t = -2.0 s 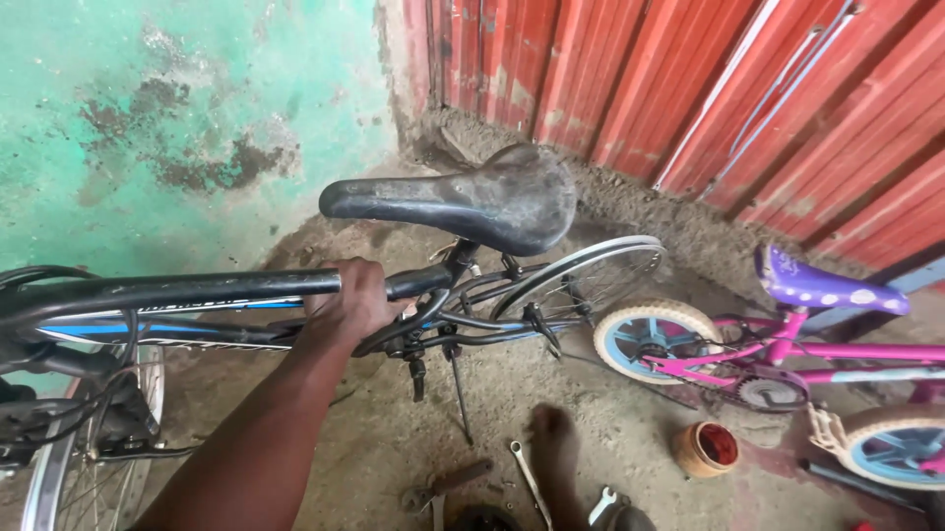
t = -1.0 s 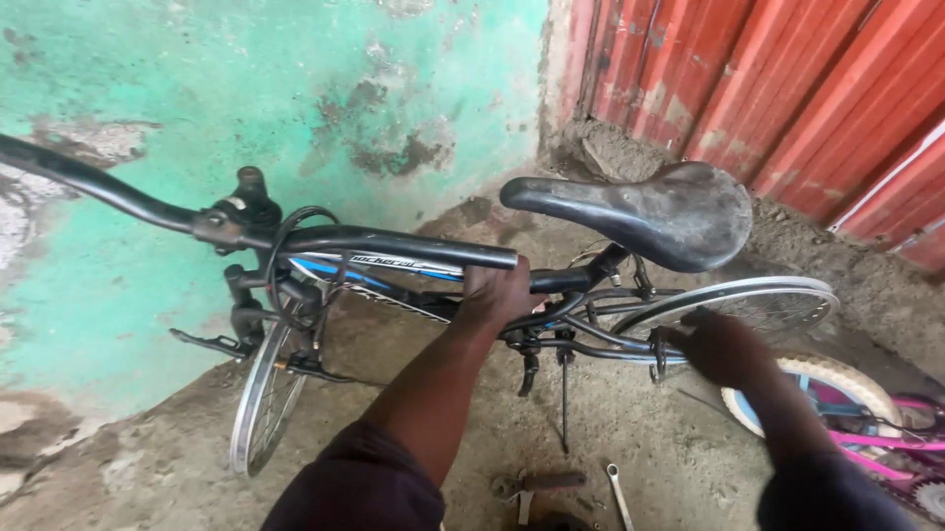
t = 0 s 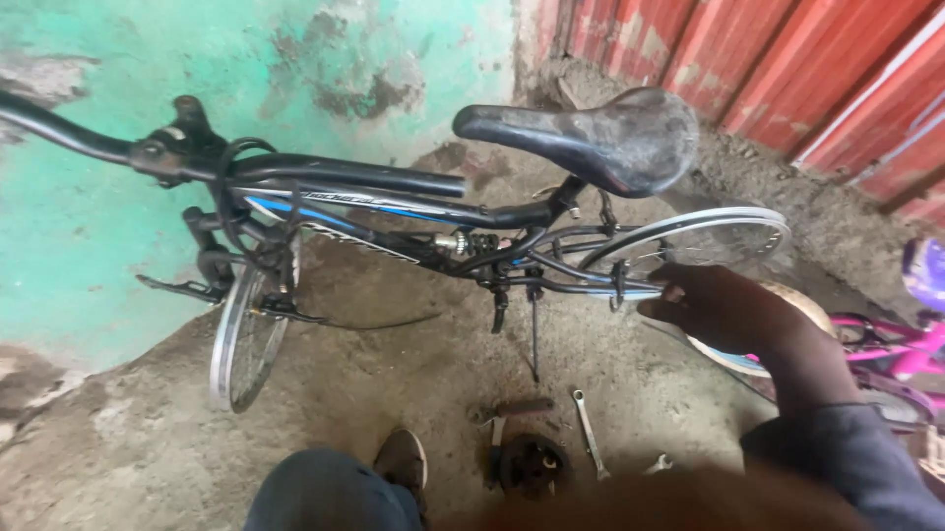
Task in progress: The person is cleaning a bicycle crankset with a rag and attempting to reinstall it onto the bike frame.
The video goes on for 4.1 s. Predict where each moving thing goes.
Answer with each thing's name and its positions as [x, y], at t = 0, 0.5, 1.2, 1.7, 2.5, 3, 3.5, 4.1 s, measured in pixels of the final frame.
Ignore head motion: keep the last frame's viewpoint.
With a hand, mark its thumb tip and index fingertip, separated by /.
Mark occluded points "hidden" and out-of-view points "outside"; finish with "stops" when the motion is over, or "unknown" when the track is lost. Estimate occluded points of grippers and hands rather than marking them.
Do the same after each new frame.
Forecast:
left hand: outside [470, 244]/[444, 219] [487, 280]/[476, 263] [502, 277]/[489, 254] [524, 203]/[526, 207] [534, 212]/[521, 208] [540, 237]/[521, 216] [464, 113]/[475, 111]
right hand: [656, 311]/[655, 286] [634, 233]/[685, 170] [659, 187]/[650, 194] [619, 227]/[652, 151] [618, 228]/[647, 161] [616, 227]/[647, 157] [612, 235]/[644, 162] [637, 220]/[643, 146]

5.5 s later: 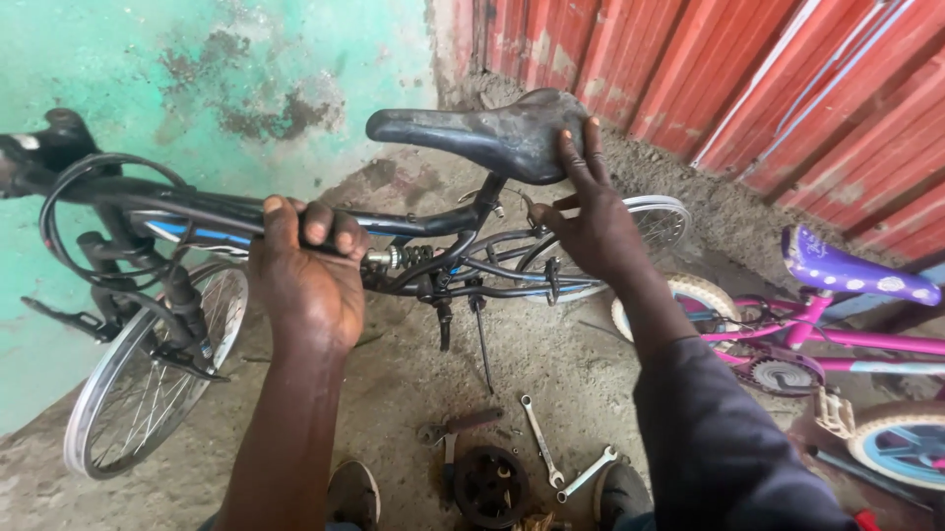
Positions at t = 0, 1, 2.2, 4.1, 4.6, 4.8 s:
black and blue bicycle: [387, 255] [372, 251] [144, 339] stops
pink child's bicycle with purple seat: [828, 331] [828, 331] [828, 331] [932, 361] [879, 355] [769, 344]
left hand: [267, 197]/[293, 212] [342, 230]/[367, 240] [672, 358]/[665, 359] [877, 293]/[855, 295] [881, 240]/[890, 248] [676, 247]/[702, 253]
right hand: [533, 209]/[559, 129] [609, 290]/[598, 263] outside unknown

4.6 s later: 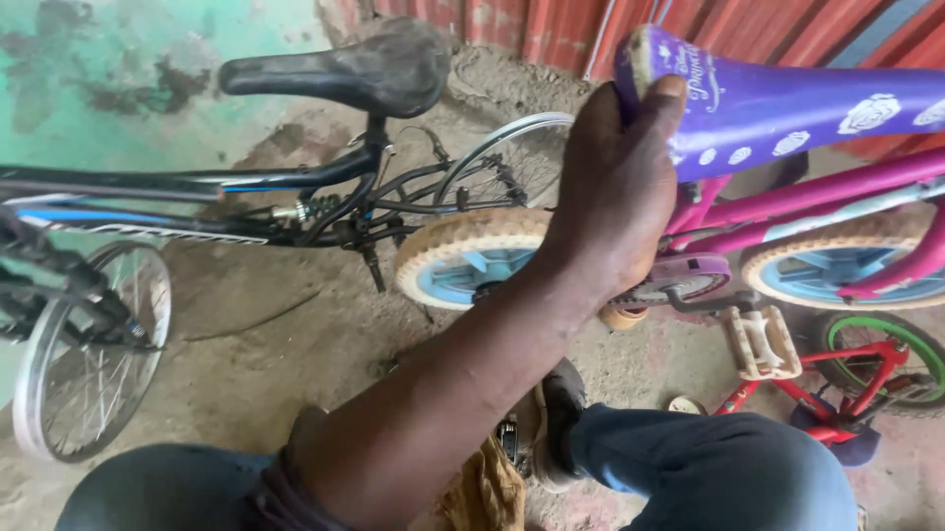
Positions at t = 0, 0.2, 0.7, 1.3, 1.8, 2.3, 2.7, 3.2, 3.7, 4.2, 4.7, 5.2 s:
pink child's bicycle with purple seat: [723, 221] [622, 230] [373, 290] [257, 300] [294, 317] [272, 334] [204, 382] [91, 487] outside outside outside outside
left hand: [660, 93]/[679, 104] [471, 125]/[503, 130] [25, 284]/[70, 241] outside [59, 347]/[89, 341] [13, 361]/[61, 381] outside outside outside outside outside outside

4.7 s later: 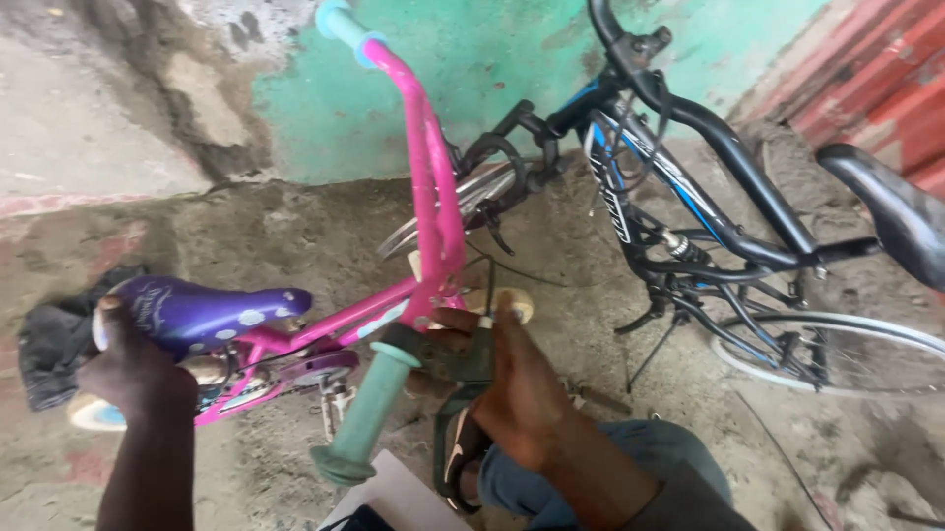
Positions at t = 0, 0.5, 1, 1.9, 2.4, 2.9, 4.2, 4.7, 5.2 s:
black and blue bicycle: [675, 240] [675, 240] [675, 240] [675, 240] [675, 240] [675, 240] [796, 260] [772, 266] [786, 255]
pink child's bicycle with purple seat: [332, 335] [329, 339] [336, 338] [151, 392] [104, 371] hidden [331, 227] stops
left hand: [104, 300]/[117, 320] [109, 304]/[115, 300] [314, 338]/[291, 316] [69, 378]/[44, 377] [29, 324]/outside unknown
right hand: [511, 295]/[433, 313] [455, 324]/[443, 333] [448, 337]/[438, 342] [230, 365]/[223, 366] [275, 307]/[286, 268] [509, 323]/[480, 305] [871, 422]/[862, 413] [847, 418]/[847, 410] outside

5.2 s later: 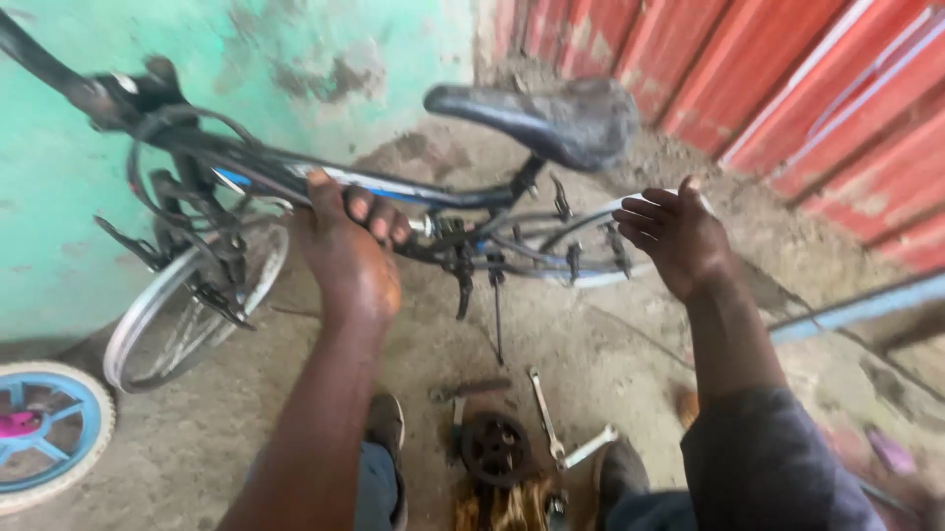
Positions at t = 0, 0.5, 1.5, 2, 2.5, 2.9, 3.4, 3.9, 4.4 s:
black and blue bicycle: [421, 224] [436, 222] [417, 248] [434, 242] [440, 232] [452, 223] [447, 228] [436, 229] [397, 229]
left hand: [309, 170]/[333, 188] [292, 162]/[299, 170] [256, 156]/[242, 191] [245, 113]/[290, 126] [255, 123]/[249, 134] [277, 125]/[291, 127] [344, 147]/[362, 150] [245, 138]/[269, 133] [160, 147]/[185, 142]
right hand: [690, 177]/[642, 193] [640, 129]/[607, 144] [693, 154]/[694, 129] [726, 133]/[723, 141] [733, 145]/[720, 148] [728, 158]/[713, 157] [619, 220]/[631, 214] [690, 177]/[674, 158] [685, 175]/[615, 153]

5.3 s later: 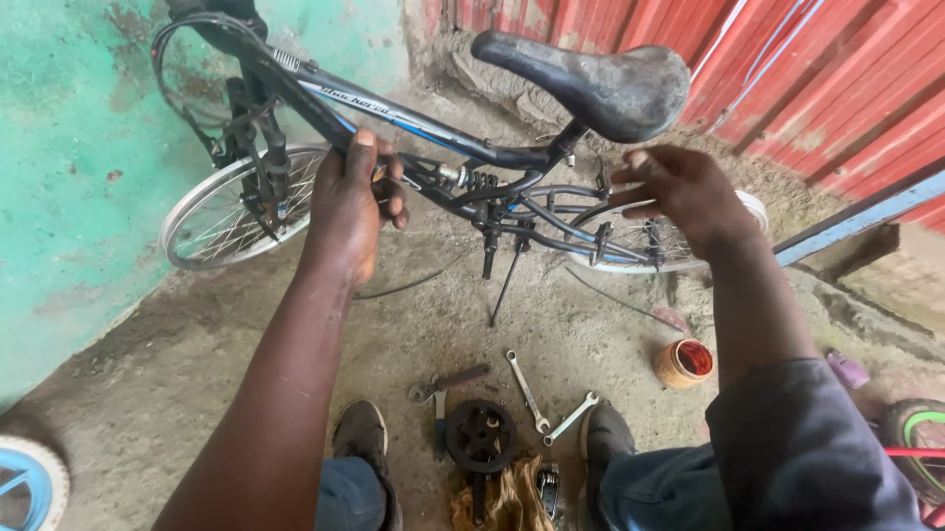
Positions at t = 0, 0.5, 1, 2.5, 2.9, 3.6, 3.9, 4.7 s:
black crankset: [480, 435] [480, 435] [480, 435] [527, 204] [510, 219] [467, 257] [433, 277] [455, 246]
tan rag: [502, 499] [502, 499] [502, 499] [502, 499] [502, 499] [502, 499] [502, 499] [492, 254]
left hand: [358, 132]/[382, 150] [425, 182]/[397, 172] [399, 156]/[351, 142] [494, 214]/[524, 253] [438, 246]/[516, 269] [442, 257]/[466, 298] [402, 275]/[438, 292] [452, 279]/[472, 273]
right hand: [637, 153]/[629, 159] [681, 254]/[532, 169] [544, 285]/[549, 270] [595, 214]/[564, 221] [556, 243]/[519, 259] [508, 372]/[511, 377] [528, 424]/[531, 425] [490, 284]/[489, 272]

